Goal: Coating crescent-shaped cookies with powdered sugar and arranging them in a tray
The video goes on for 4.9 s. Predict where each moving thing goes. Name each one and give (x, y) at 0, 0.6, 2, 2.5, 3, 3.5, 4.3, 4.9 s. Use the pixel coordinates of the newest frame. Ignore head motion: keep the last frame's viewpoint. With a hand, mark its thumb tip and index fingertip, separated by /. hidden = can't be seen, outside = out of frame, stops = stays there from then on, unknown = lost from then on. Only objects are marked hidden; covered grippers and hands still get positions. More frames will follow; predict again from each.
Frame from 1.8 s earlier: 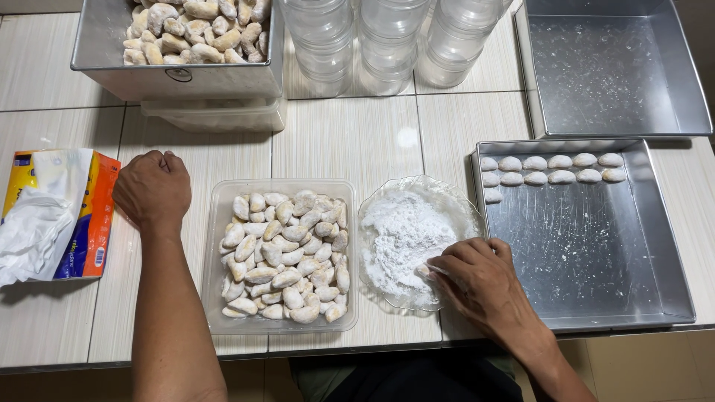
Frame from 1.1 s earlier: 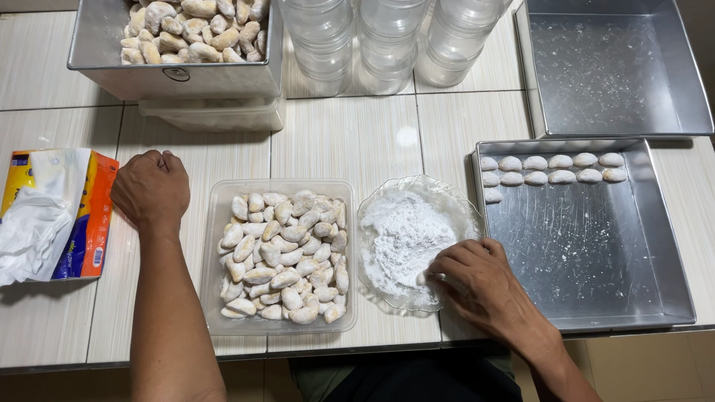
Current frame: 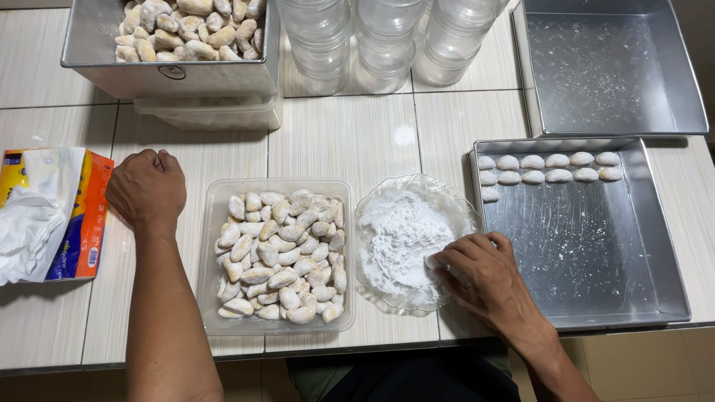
sugar-coated crescent cookie: (431, 262) (431, 271) (426, 272) (515, 198) stops
right hand: (434, 272)/(437, 266) (442, 268)/(435, 261) (429, 276)/(432, 265) (518, 210)/(524, 195) (516, 203)/(523, 189) (521, 199)/(524, 187) (409, 268)/(393, 266) (280, 285)/(282, 284)

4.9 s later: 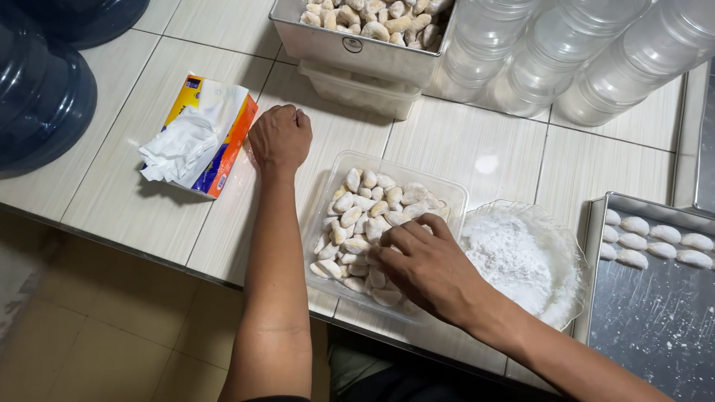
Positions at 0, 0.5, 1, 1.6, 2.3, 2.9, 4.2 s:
sugar-coated crescent cookie: hidden (428, 257) (528, 299) (530, 298) (529, 290) (501, 300) (507, 300)
right hand: (382, 263)/(384, 262) (438, 268)/(432, 258) (532, 308)/(530, 301) (549, 301)/(529, 296) (535, 301)/(532, 284) (511, 310)/(504, 300) (517, 310)/(508, 301)

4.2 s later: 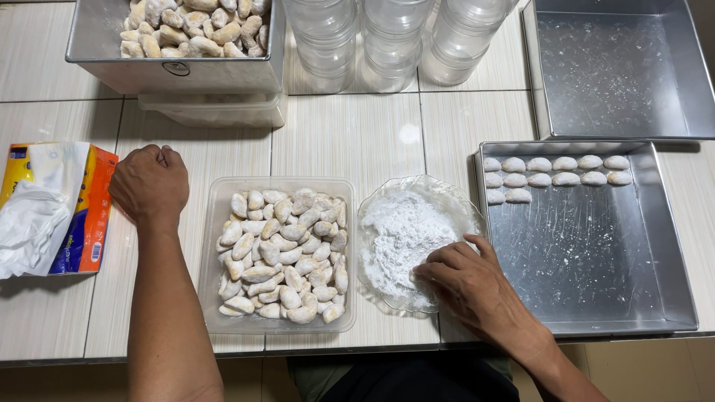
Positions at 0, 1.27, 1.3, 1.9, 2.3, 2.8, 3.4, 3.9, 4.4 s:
sugar-coated crescent cookie: (416, 275) (426, 269) (426, 270) (428, 266) (430, 267) (431, 267) (429, 268) (424, 271) (419, 275)
right hand: (426, 281)/(417, 275) (440, 276)/(431, 270) (431, 278)/(431, 272) (430, 264)/(435, 265) (436, 271)/(437, 267) (441, 279)/(436, 267) (448, 274)/(435, 268) (434, 276)/(429, 267) (425, 281)/(420, 273)

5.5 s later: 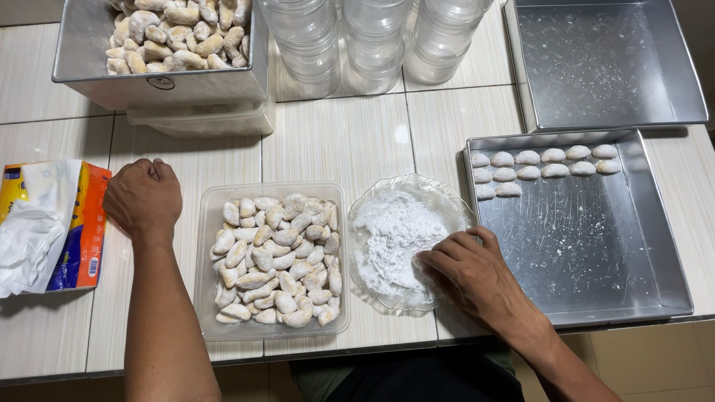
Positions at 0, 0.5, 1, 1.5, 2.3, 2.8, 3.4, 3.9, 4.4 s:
sugar-coated crescent cookie: (419, 264) (418, 274) (420, 275) (487, 223) (535, 191) stops
right hand: (433, 267)/(424, 262) (449, 270)/(416, 266) (431, 279)/(425, 272) (491, 237)/(492, 218) (536, 202)/(542, 185) (539, 204)/(544, 186) (417, 274)/(393, 272) (308, 314)/(283, 316) (304, 320)/(304, 311)

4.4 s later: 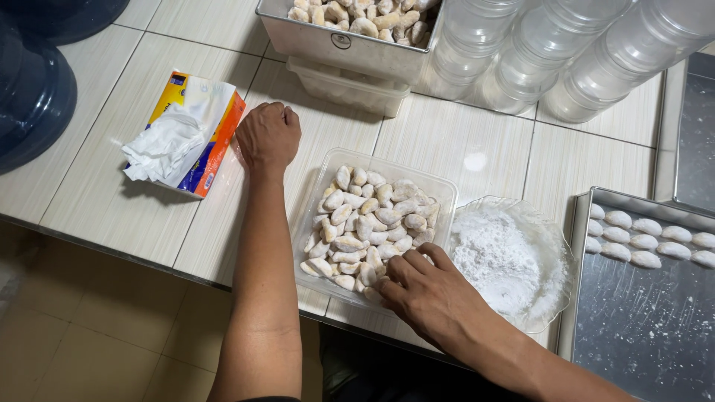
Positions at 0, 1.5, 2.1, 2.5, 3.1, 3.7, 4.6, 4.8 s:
plump crescent cookie: (373, 295) (524, 290) (506, 295) (503, 292) (504, 295) (508, 301) (512, 297) (515, 295)
right hand: (386, 295)/(386, 287) (542, 298)/(542, 297) (512, 306)/(514, 296) (510, 294)/(516, 296) (506, 299)/(511, 299) (516, 311)/(511, 305) (514, 301)/(521, 303) (516, 294)/(520, 296)

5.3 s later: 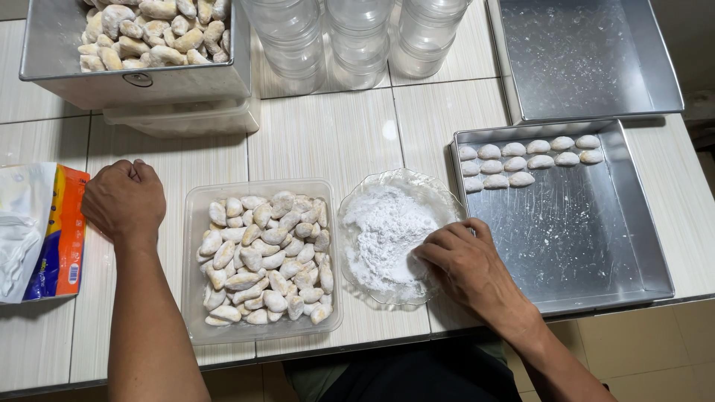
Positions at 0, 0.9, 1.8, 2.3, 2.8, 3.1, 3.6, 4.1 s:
right hand: (423, 260)/(419, 256) (425, 267)/(419, 263) (420, 264)/(409, 256) (425, 263)/(422, 264) (421, 264)/(423, 263) (427, 263)/(427, 260) (422, 272)/(422, 266) (418, 270)/(420, 270)

